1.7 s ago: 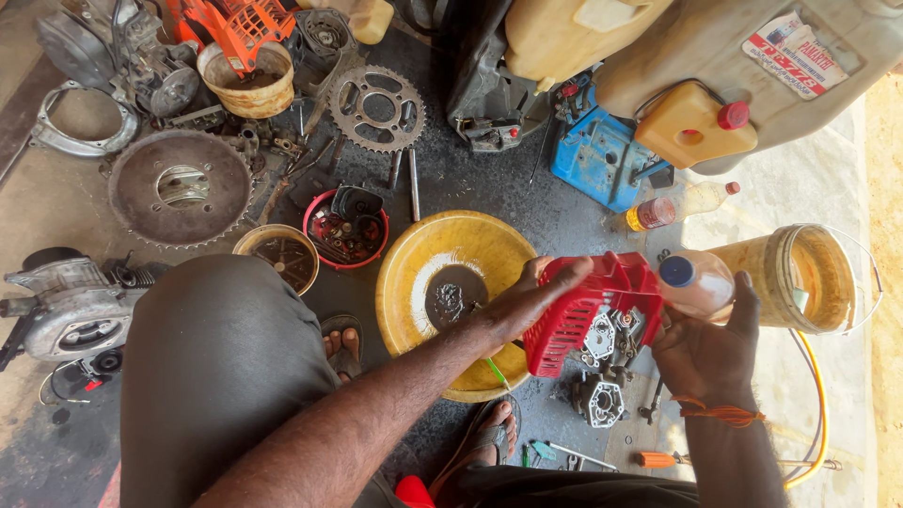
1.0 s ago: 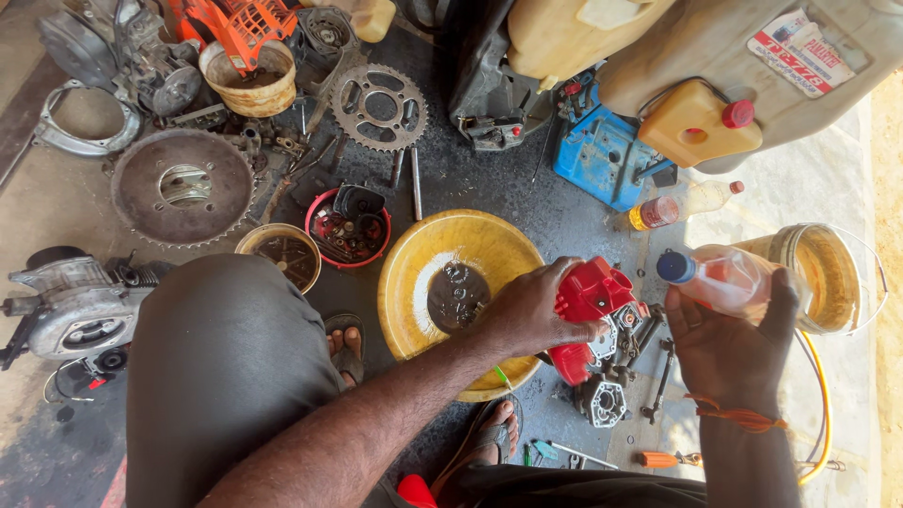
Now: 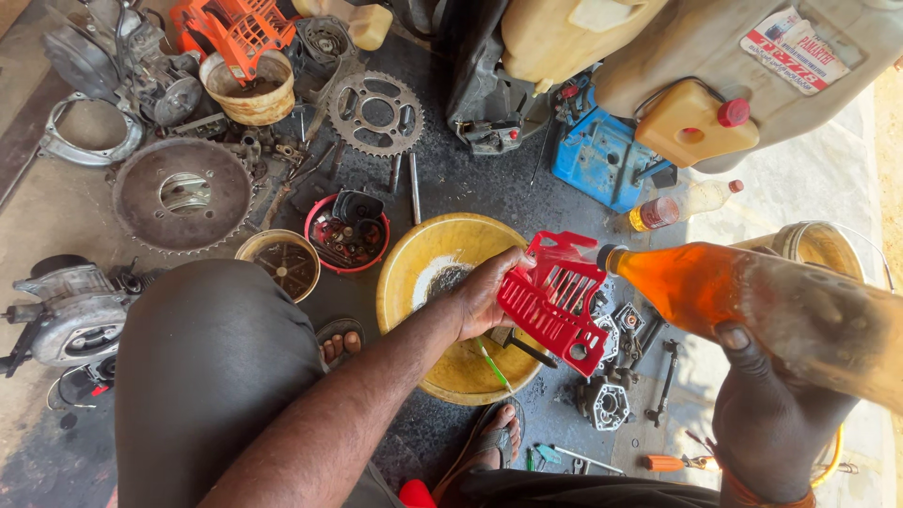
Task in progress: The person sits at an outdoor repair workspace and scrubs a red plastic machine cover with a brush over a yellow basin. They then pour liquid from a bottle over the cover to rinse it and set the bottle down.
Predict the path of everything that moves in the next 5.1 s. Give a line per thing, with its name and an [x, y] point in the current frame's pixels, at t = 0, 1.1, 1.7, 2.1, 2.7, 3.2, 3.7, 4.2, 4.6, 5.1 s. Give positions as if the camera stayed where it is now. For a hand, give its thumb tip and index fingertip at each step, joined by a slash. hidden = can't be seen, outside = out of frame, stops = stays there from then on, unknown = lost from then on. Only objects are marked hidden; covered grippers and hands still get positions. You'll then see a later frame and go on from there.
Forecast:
red plastic slotted machine cover: [556, 299] [548, 274] [542, 246] [536, 248] [539, 244] [526, 241] [535, 247] [534, 252] [528, 255] [535, 260]
clear blue-capped bottle of orange liquid: [776, 310] [763, 325] [769, 332] [766, 333] [760, 296] [764, 294] [756, 295] [754, 303] [750, 327] [755, 324]
left hand: [529, 259]/[547, 274] [524, 244]/[527, 227] [516, 228]/[524, 208] [510, 229]/[518, 216] [514, 259]/[502, 222] [515, 263]/[502, 233] [522, 277]/[502, 227] [518, 279]/[503, 234] [503, 255]/[492, 240] [518, 252]/[505, 246]
right hand: [726, 322]/[826, 280] [702, 331]/[782, 283] [713, 345]/[804, 294] [714, 349]/[795, 303] [775, 307]/[787, 270] [775, 304]/[780, 265] [762, 309]/[806, 248] [738, 327]/[800, 277] [682, 352]/[772, 291] [670, 337]/[741, 278]

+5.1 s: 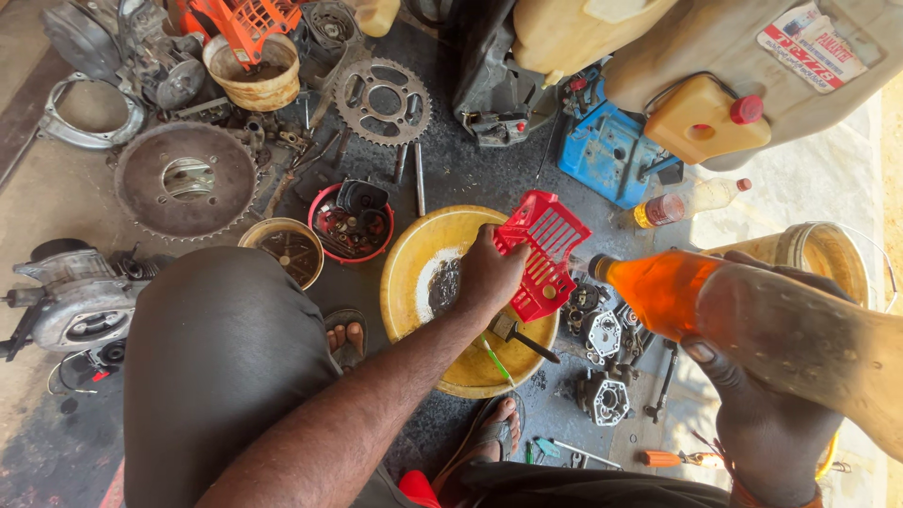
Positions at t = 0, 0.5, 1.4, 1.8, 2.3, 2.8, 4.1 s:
red plastic slotted machine cover: [540, 254] [539, 251] [563, 287] [541, 259] [510, 265] [527, 292] [508, 265]
clear blue-capped bottle of orange liquid: [769, 325] [770, 321] [789, 307] [785, 308] [779, 308] [792, 309] [571, 404]
left hand: [523, 246]/[510, 240] [509, 243]/[511, 214] [536, 278]/[554, 232] [511, 252]/[524, 246] [523, 247]/[531, 246] [556, 264]/[569, 260] [494, 244]/[487, 232]
right hand: [681, 336]/[756, 278] [744, 338]/[835, 289] [775, 329]/[836, 292] [764, 323]/[852, 289] [766, 321]/[849, 280] [789, 329]/[845, 285] [550, 400]/[573, 394]

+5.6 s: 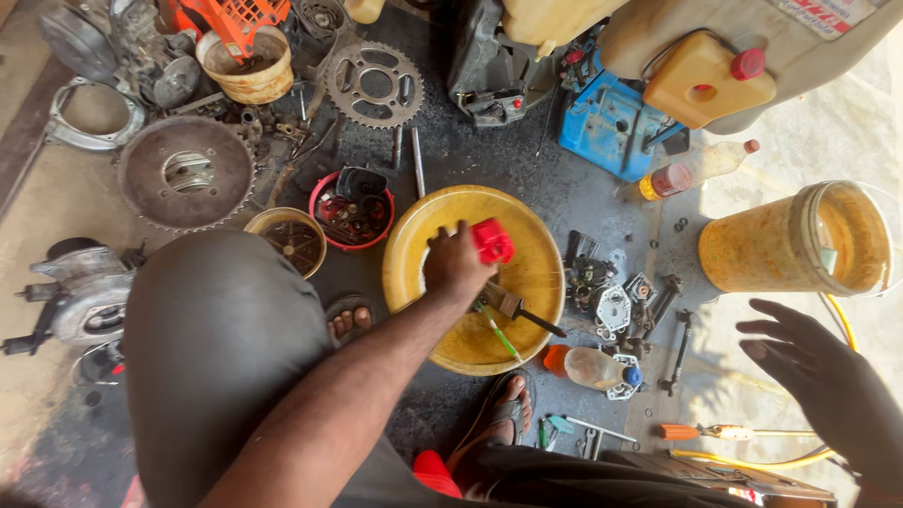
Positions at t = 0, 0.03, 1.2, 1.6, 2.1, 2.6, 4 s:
red plastic slotted machine cover: [488, 246] [483, 263] [33, 132] outside [56, 399] [70, 402] [70, 402]
left hand: [533, 259]/[495, 226] [528, 260]/[489, 229] [9, 61]/outside outside [74, 367]/outside outside [244, 414]/[215, 407]
right hand: [761, 350]/[759, 303] [760, 345]/[759, 298] [703, 284]/[708, 261] [709, 288]/[716, 266] [742, 319]/[752, 300] unknown

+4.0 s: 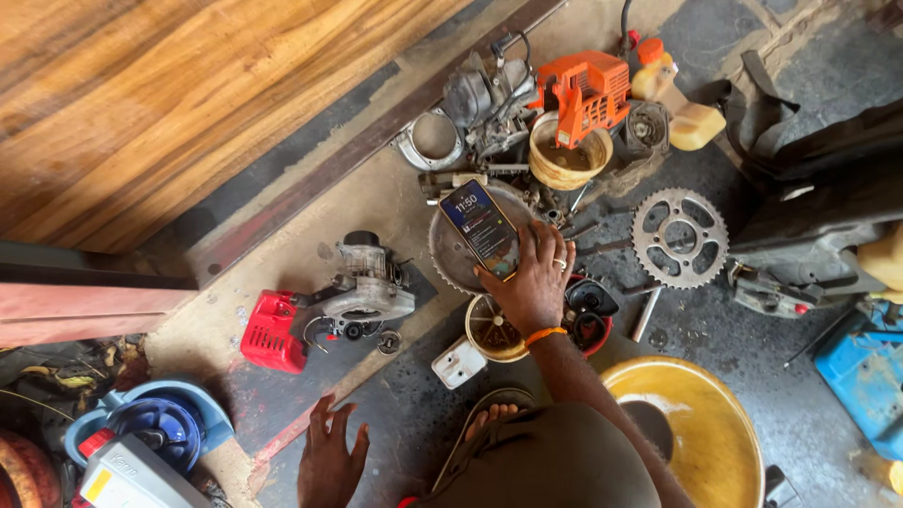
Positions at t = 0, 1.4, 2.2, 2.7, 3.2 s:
black smartphone with yellow edge: [481, 229] hidden [500, 247] stops
left hand: [368, 428]/[353, 405] outside/[757, 436] [716, 427]/[706, 332] [749, 487]/[723, 387] outside/[781, 436]
right hand: [479, 276]/[524, 225] outside outside outside outside

